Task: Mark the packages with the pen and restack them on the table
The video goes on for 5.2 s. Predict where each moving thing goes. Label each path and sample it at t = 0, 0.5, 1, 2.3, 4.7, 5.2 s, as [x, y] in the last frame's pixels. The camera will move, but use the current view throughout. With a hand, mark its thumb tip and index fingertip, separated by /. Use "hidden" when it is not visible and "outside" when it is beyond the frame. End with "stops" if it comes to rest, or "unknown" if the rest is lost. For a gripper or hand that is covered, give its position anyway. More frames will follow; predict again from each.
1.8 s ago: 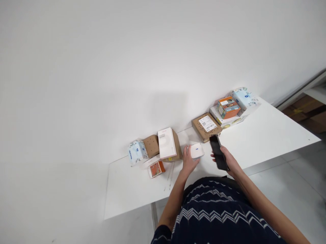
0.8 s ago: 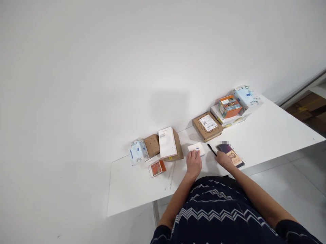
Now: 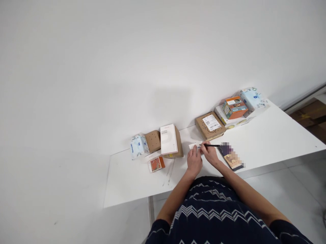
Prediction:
smartphone with picture case: [231, 157] [231, 157] [231, 157] [228, 155] [206, 163] [213, 159]
right hand: [202, 145]/[201, 145] [202, 145]/[201, 145] [205, 142]/[204, 145] [225, 156]/[229, 151] [208, 155]/[196, 156] [217, 152]/[204, 151]

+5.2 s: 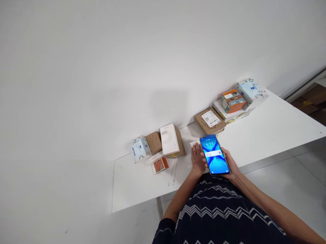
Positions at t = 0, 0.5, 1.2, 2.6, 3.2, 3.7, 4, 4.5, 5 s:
smartphone with picture case: [214, 155] [235, 149] [239, 152] stops
white tissue pack with blue print: hidden [199, 146] [204, 150] [211, 112] stops
white power bank box: [169, 138] [169, 138] [169, 138] [177, 136] [196, 152] [195, 149] [194, 146] [195, 148] [198, 150]
right hand: [218, 148]/[205, 148] [232, 150]/[236, 144] [222, 151]/[221, 146] [212, 143]/[212, 142] [200, 152]/[201, 154] [199, 154]/[200, 161] [202, 154]/[203, 157] [203, 151]/[202, 141] [209, 151]/[208, 144]

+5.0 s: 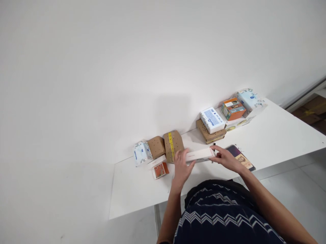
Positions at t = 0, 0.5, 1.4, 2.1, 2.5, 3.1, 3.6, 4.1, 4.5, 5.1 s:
black pen: [213, 153] [213, 153] [213, 153] [213, 153] [213, 153] [213, 153] [213, 153] [277, 153] hidden [223, 165]
white power bank box: [199, 155] [202, 148] [192, 151] [198, 154] [201, 151] [192, 151] [189, 151] [205, 153] [223, 161] [220, 160]
left hand: [193, 161]/[189, 150] [186, 157]/[180, 147] [189, 156]/[184, 148] [184, 154]/[178, 145] [188, 157]/[182, 148] [178, 151]/[176, 151] [177, 153]/[175, 152] [183, 151]/[186, 150] [207, 162]/[198, 151] [202, 161]/[195, 151]
right hand: [210, 157]/[209, 150] [218, 152]/[216, 147] [211, 154]/[209, 146] [213, 148]/[213, 153] [217, 147]/[216, 154] [211, 149]/[211, 155] [211, 152]/[210, 150] [257, 146]/[255, 143] [214, 160]/[212, 158] [209, 160]/[207, 161]

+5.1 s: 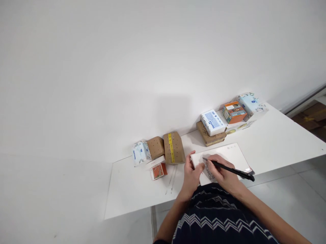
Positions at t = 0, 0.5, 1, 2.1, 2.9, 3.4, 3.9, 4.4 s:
smartphone with picture case: [248, 171] [248, 171] [248, 171] [238, 167] [193, 188] [199, 185] [203, 181] [221, 172]
black pen: [229, 169] [232, 162] [214, 159] stops
white power bank box: [220, 163] [216, 162] [190, 150] [187, 149] [203, 151] [215, 152] [202, 151] [191, 150]
left hand: [202, 164]/[196, 153] [200, 161]/[192, 151] [180, 154]/[175, 149] [178, 153]/[175, 151] unknown
right hand: [209, 162]/[207, 163] [212, 158]/[210, 160] [217, 166]/[217, 167] [244, 155]/[229, 154] [206, 162]/[192, 167] [207, 163]/[194, 165] [209, 161]/[195, 163] [225, 161]/[213, 158]

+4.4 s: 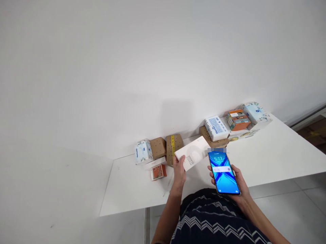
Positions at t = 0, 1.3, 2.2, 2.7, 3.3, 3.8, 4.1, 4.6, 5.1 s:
smartphone with picture case: [224, 172] [237, 176] [236, 172] [235, 168] [235, 168] [237, 171] stops
white power bank box: [193, 153] [206, 135] [209, 133] stops
brown dotted parcel with yellow tape: [174, 147] [174, 147] [174, 147] [173, 149] [187, 152] [187, 153] [188, 160] [192, 169] [187, 164]
left hand: [184, 155]/[181, 153] [214, 147]/[202, 137] [198, 153]/[194, 143] [185, 160]/[175, 153] [196, 167]/[187, 155] [194, 168]/[184, 155] [177, 159]/[176, 154] [170, 157]/[174, 158] [167, 155]/[171, 151]
right hand: [227, 166]/[214, 162] [237, 171]/[233, 171] [232, 166]/[233, 164] [231, 168]/[234, 162] [230, 168]/[234, 163] [222, 166]/[222, 162] [212, 167]/[211, 164] [212, 165]/[209, 161] [209, 165]/[209, 159]

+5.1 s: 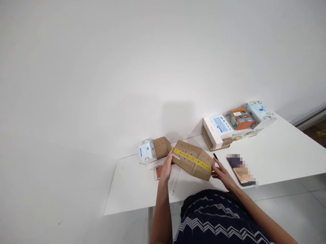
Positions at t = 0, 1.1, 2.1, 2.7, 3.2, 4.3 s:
left hand: [171, 154]/[174, 150] [168, 152]/[173, 149] [168, 155]/[172, 155] [168, 155]/[169, 153] [172, 154]/[171, 149] [193, 162]/[185, 154]
right hand: [213, 164]/[212, 158] [217, 161]/[214, 156] [219, 159]/[217, 153] [214, 162]/[211, 163] [209, 165]/[207, 169] [219, 167]/[220, 166]

